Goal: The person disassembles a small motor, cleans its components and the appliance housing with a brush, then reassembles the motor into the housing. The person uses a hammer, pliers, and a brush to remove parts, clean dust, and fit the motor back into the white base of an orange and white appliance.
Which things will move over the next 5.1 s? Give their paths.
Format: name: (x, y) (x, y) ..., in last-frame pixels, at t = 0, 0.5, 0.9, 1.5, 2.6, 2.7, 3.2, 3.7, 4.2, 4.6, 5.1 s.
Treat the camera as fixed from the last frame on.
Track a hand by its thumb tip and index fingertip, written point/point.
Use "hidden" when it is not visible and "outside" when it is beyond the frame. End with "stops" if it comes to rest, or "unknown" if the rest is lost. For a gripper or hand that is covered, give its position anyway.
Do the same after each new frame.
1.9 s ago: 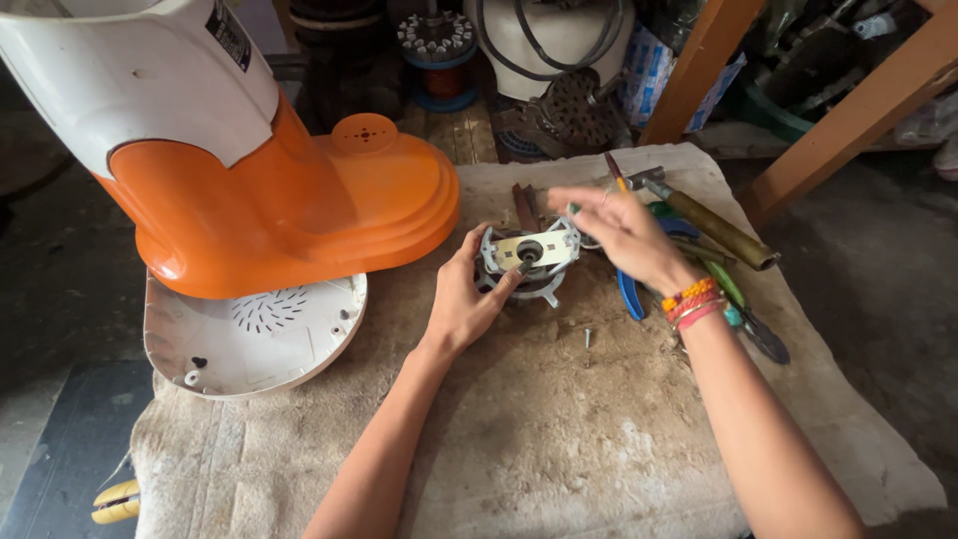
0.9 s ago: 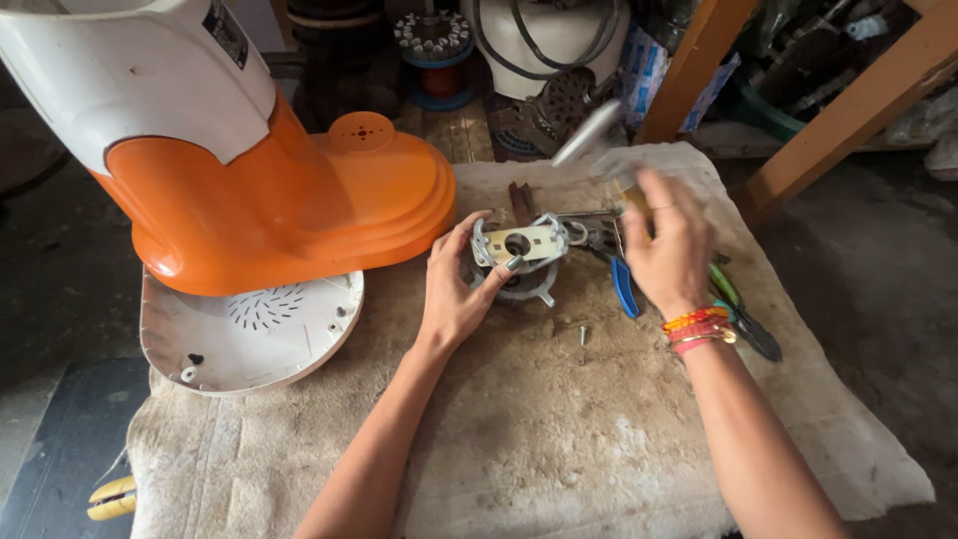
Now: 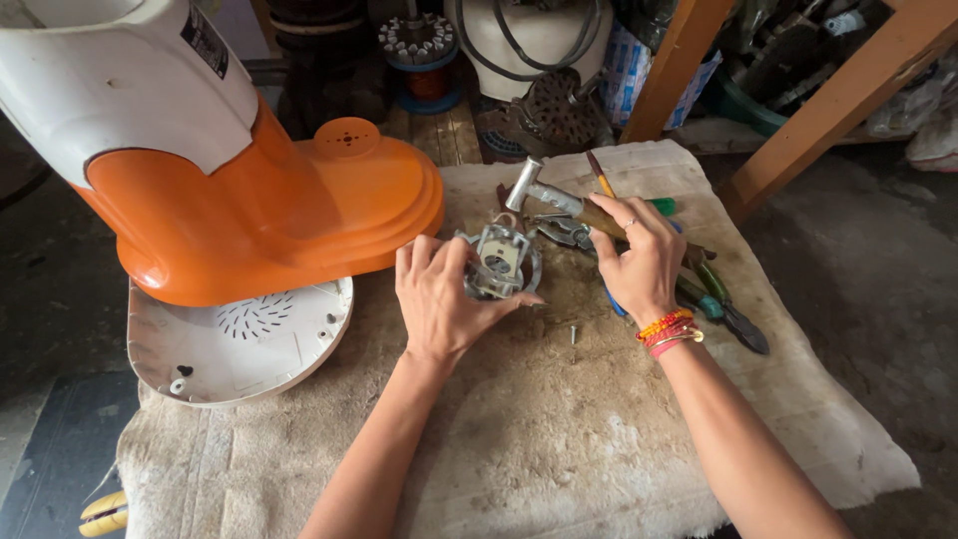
small metal electric motor: (500, 262) (495, 262) (489, 261) (482, 254) (486, 261) (488, 260) (487, 254) (491, 255) (487, 254) stops
hammer with brass-coloured handle: (596, 219) (589, 225) (585, 224) (583, 229) (580, 230) (578, 233) (573, 239) (577, 233) (570, 242) (575, 233) (569, 241)
left hand: (535, 300)/(471, 272) (521, 287)/(498, 270) (525, 296)/(507, 271) (513, 288)/(506, 265) (515, 297)/(447, 202) (515, 299)/(449, 199) (517, 288)/(435, 194) (516, 291)/(438, 197) stops
right hand: (596, 231)/(596, 196) (588, 238)/(584, 202) (585, 239)/(581, 203) (580, 241)/(578, 207) (576, 244)/(571, 208) (572, 246)/(567, 210) (570, 249)/(555, 220) (572, 243)/(562, 212) (576, 250)/(554, 226) (577, 243)/(565, 214) (572, 250)/(553, 227)

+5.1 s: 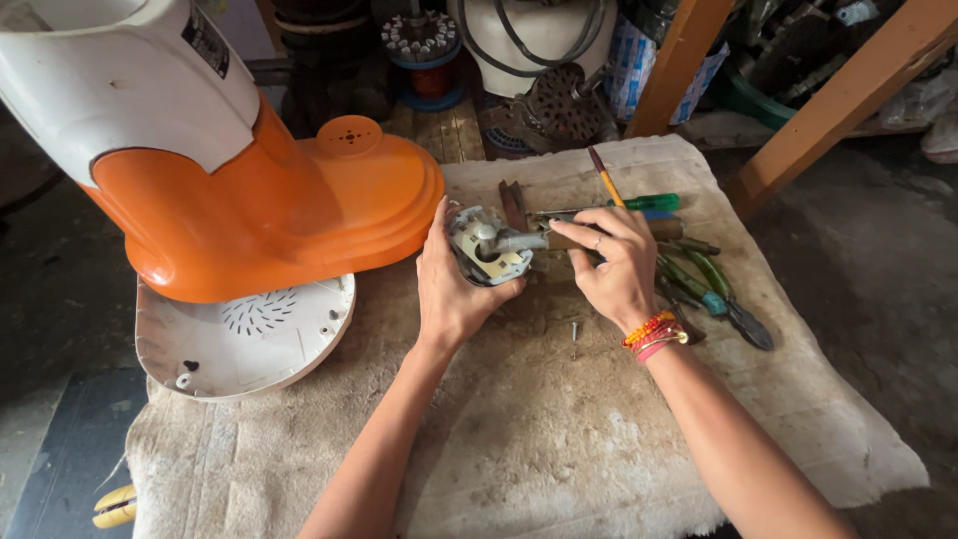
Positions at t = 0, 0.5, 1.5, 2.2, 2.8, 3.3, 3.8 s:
small metal electric motor: (488, 250) (490, 250) (494, 253) (522, 261) (527, 264) (538, 270) (539, 272)
hammer with brass-coloured handle: (573, 237) (598, 211) (669, 211) stops
left hand: (518, 285)/(441, 199) (518, 284)/(443, 200) (513, 294)/(462, 205) (470, 236)/(524, 277) (489, 256)/(483, 261) (511, 267)/(499, 257) (513, 274)/(500, 262)
right hand: (577, 246)/(557, 223) (595, 228)/(597, 189) (542, 293)/(515, 218) (554, 238)/(537, 248) (554, 240)/(537, 250) (562, 253)/(555, 238) (560, 258)/(554, 239)

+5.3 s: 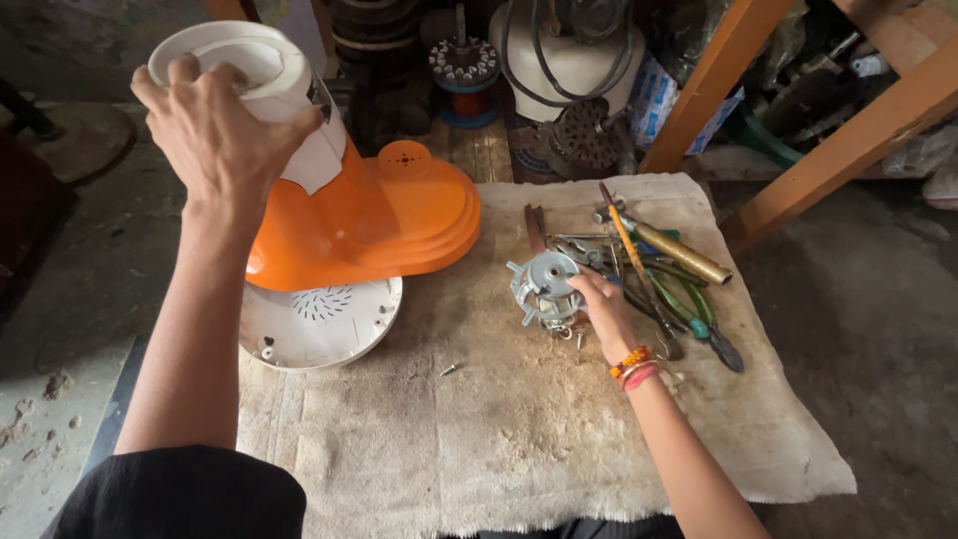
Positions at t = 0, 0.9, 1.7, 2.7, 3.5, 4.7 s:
small metal electric motor: (548, 290) (556, 286) (554, 284) (546, 294) (549, 293) (672, 230)
orange and white appliance housing: (322, 180) (311, 178) (307, 104) (456, 142) stops
white oval vented plastic base: (319, 289) (319, 289) (319, 289) (319, 289) (307, 264) (453, 280)
left hand: (301, 119)/(233, 79) (302, 173)/(249, 107) (274, 143)/(188, 75) (449, 97)/(434, 33) (409, 263)/(349, 207) (432, 394)/(459, 366)
right hand: (575, 280)/(565, 271) (531, 303)/(571, 243) (535, 292)/(564, 236) (541, 323)/(573, 264) (532, 329)/(571, 257) (642, 264)/(714, 217)

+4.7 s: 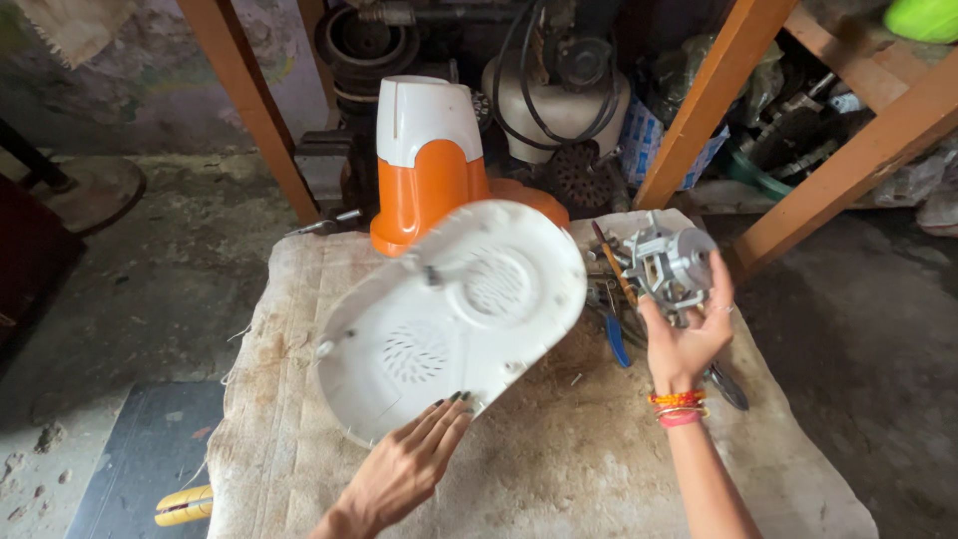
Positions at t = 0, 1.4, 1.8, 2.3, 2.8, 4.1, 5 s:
small metal electric motor: (669, 265) (462, 342) (463, 356) (463, 354) (488, 312) (291, 237) (322, 272)
white oval vented plastic base: (452, 320) (476, 331) stops
long orange-handled paintbrush: (630, 296) (630, 296) (630, 296) (630, 296) (630, 296) (636, 300) (681, 254)
left hand: (434, 439)/(460, 409) (447, 393)/(465, 300) (458, 409)/(467, 317) (455, 409)/(456, 316) (482, 363)/(480, 269) (313, 245)/(259, 212) (348, 296)/(272, 268)
right hand: (641, 299)/(709, 252) (472, 375)/(458, 304) (511, 372)/(494, 323) (482, 388)/(469, 304) (497, 345)/(497, 273) (636, 311)/(644, 296) (624, 267)/(622, 253)

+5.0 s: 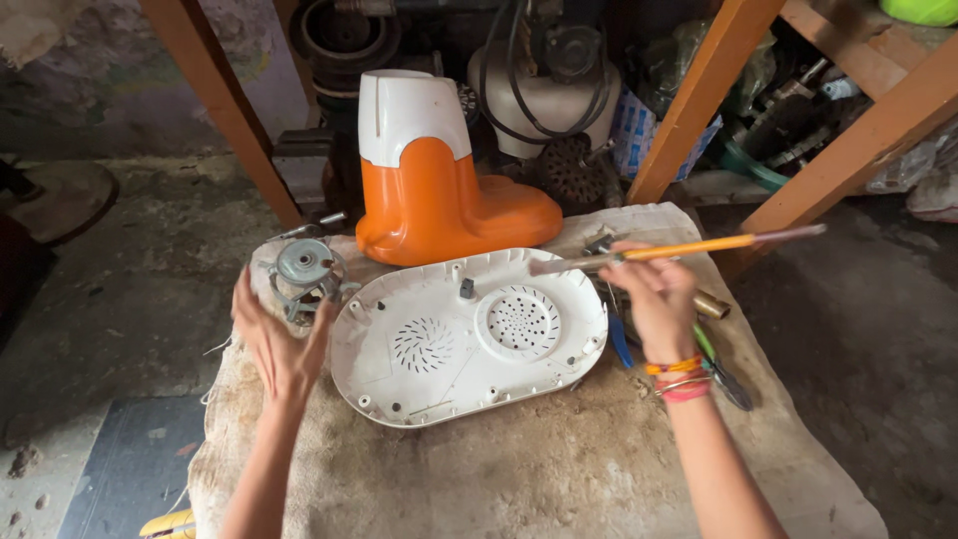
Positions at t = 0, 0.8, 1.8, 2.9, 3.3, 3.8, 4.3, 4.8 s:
small metal electric motor: (305, 279) (328, 288) stops
white oval vented plastic base: (469, 335) (491, 300) (489, 281) (489, 282) (490, 279) stops
long orange-handled paintbrush: (677, 250) (650, 293) (510, 325) (526, 298) (507, 325) (500, 302) (502, 252) (493, 255)
left hand: (335, 301)/(254, 274) (362, 304)/(374, 310) (367, 301)/(390, 291) (364, 298)/(388, 288) (361, 298)/(390, 289) (357, 298)/(391, 291) (364, 297)/(395, 288) (366, 295)/(399, 292)
right hand: (617, 263)/(615, 248) (608, 269)/(603, 252) (495, 299)/(483, 271) (512, 292)/(502, 268) (487, 313)/(475, 284) (482, 300)/(468, 276) (477, 258)/(451, 252) (452, 267)/(428, 276)

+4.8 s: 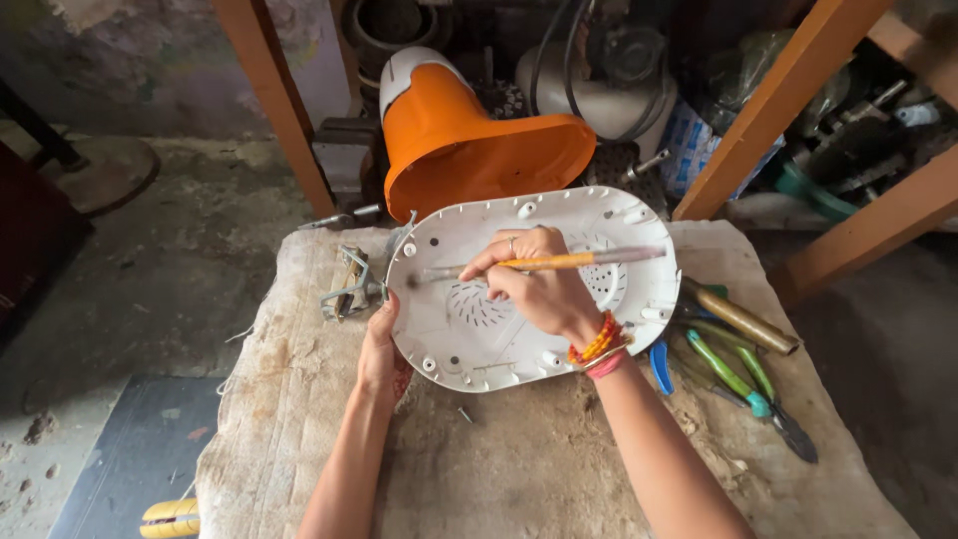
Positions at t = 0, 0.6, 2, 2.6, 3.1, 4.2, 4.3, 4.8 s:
long orange-handled paintbrush: (536, 264) (558, 257) (526, 272) (529, 276) (518, 279) (507, 287) (533, 269) (548, 265)
right hand: (486, 272)/(460, 279) (506, 255)/(478, 259) (480, 292)/(456, 301) (495, 304)/(472, 320) (489, 311)/(470, 327) (483, 315)/(475, 334) (500, 302)/(489, 323) (500, 271)/(482, 277)

